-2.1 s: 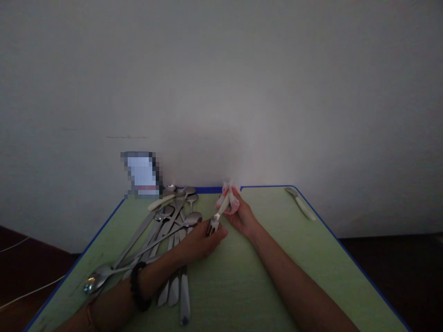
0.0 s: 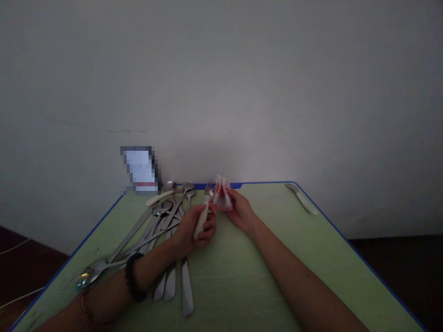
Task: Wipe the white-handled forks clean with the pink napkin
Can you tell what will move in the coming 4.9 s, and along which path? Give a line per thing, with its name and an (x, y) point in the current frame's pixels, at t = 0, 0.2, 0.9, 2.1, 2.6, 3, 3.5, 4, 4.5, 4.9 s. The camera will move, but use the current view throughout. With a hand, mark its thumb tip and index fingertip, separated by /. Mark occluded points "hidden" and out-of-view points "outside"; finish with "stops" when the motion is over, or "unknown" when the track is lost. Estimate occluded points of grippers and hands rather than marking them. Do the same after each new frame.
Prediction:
white-handled fork: (205, 210) (208, 215) (213, 208) (215, 207) (217, 207) (216, 207) (219, 205) stops
left hand: (211, 204)/(215, 212) (214, 206)/(220, 214) (216, 205)/(216, 220) (218, 207)/(218, 221) (219, 211)/(222, 220) (217, 208)/(221, 219) (219, 210)/(222, 221) (219, 209)/(220, 220) (224, 214)/(223, 221) (223, 213)/(224, 223)
right hand: (224, 187)/(222, 187) (227, 187)/(224, 184) (224, 184)/(217, 188) (224, 186)/(217, 188) (223, 185)/(218, 188) (219, 189)/(214, 195) (223, 184)/(217, 184) (221, 184)/(214, 193) (221, 185)/(214, 189) (220, 186)/(214, 189)

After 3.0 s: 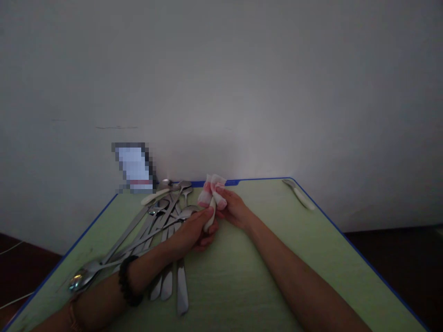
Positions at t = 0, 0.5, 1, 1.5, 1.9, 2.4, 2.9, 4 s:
right hand: (215, 187)/(210, 192) (220, 181)/(214, 181) (218, 181)/(211, 191) (217, 182)/(211, 186) (217, 183)/(211, 187) (216, 183)/(209, 186) (220, 181)/(213, 181) (219, 182)/(209, 186)

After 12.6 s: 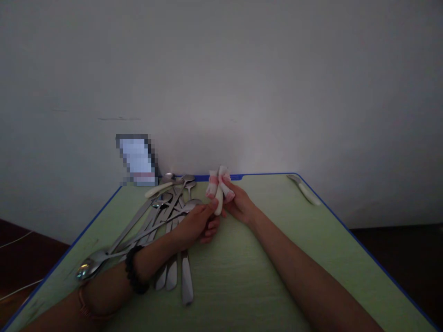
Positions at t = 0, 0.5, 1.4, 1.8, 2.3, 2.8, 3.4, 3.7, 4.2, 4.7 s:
pink and white napkin: (220, 184) (217, 184) (225, 180) (224, 181) (231, 180) (228, 179) (219, 182) (220, 183) (226, 181) (220, 184)
left hand: (220, 200)/(221, 215) (219, 198)/(221, 208) (223, 208)/(218, 226) (222, 207)/(217, 225) (223, 204)/(225, 208) (222, 209)/(227, 211) (223, 205)/(225, 209) (224, 207)/(225, 214) stops
right hand: (222, 176)/(215, 182) (223, 178)/(219, 184) (226, 173)/(220, 176) (225, 175)/(219, 176) (237, 172)/(230, 170) (238, 173)/(229, 171) (223, 174)/(217, 182) (222, 177)/(216, 181) (227, 174)/(222, 177) (219, 181)/(215, 183)

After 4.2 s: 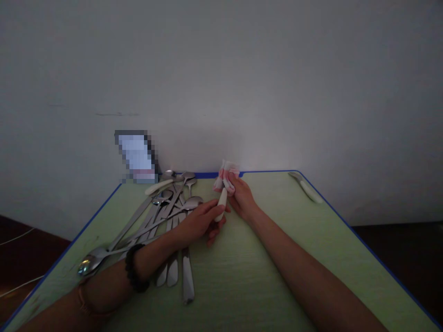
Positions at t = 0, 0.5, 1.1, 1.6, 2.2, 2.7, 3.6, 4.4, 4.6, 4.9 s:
white-handled fork: (224, 196) (221, 196) (220, 195) (219, 194) (217, 193) (217, 190) (217, 185) (214, 186) (215, 189) (220, 192)
pink and white napkin: (226, 178) (221, 181) (225, 178) (223, 179) (220, 181) (225, 178) (224, 177) (218, 175) (219, 176) (223, 179)
left hand: (226, 206)/(224, 214) (225, 205)/(225, 212) (224, 204)/(218, 221) (222, 204)/(215, 221) (222, 200)/(213, 218) (226, 205)/(215, 213) (219, 195)/(218, 203) (222, 191)/(222, 201) (224, 194)/(221, 204) (230, 197)/(225, 208)
right hand: (228, 171)/(223, 174) (220, 177)/(216, 180) (227, 172)/(223, 170) (226, 172)/(220, 172) (222, 174)/(216, 175) (229, 169)/(225, 171) (232, 165)/(223, 165) (221, 169)/(218, 180) (220, 171)/(217, 179) (225, 173)/(222, 177)

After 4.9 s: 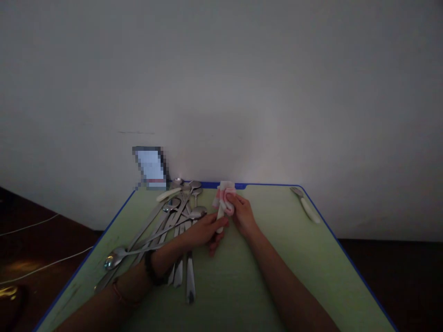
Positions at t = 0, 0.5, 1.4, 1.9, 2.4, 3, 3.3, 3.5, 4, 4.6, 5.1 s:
white-handled fork: (221, 211) (223, 208) (228, 200) (228, 206) stops
pink and white napkin: (225, 199) (225, 195) (231, 190) (230, 195) stops
pile of metal cutlery: (173, 230) (173, 230) (173, 231) (175, 233) (175, 234) (174, 236) (175, 236) (175, 236) (180, 235) stops
left hand: (230, 218)/(225, 226) (231, 217)/(225, 228) (204, 193)/(203, 188) (206, 203)/(199, 188) (202, 201)/(194, 187) (208, 211)/(200, 191) (214, 212)/(204, 191) (215, 215)/(204, 191) (163, 232)/(167, 218) (173, 235)/(172, 223) (180, 224)/(177, 220)
right hand: (226, 194)/(224, 196) (227, 191)/(226, 194) (234, 184)/(232, 180) (233, 188)/(230, 184) (229, 188)/(226, 185) (228, 190)/(226, 187) (229, 189)/(226, 185) (229, 189)/(227, 186) (231, 189)/(228, 184) stops

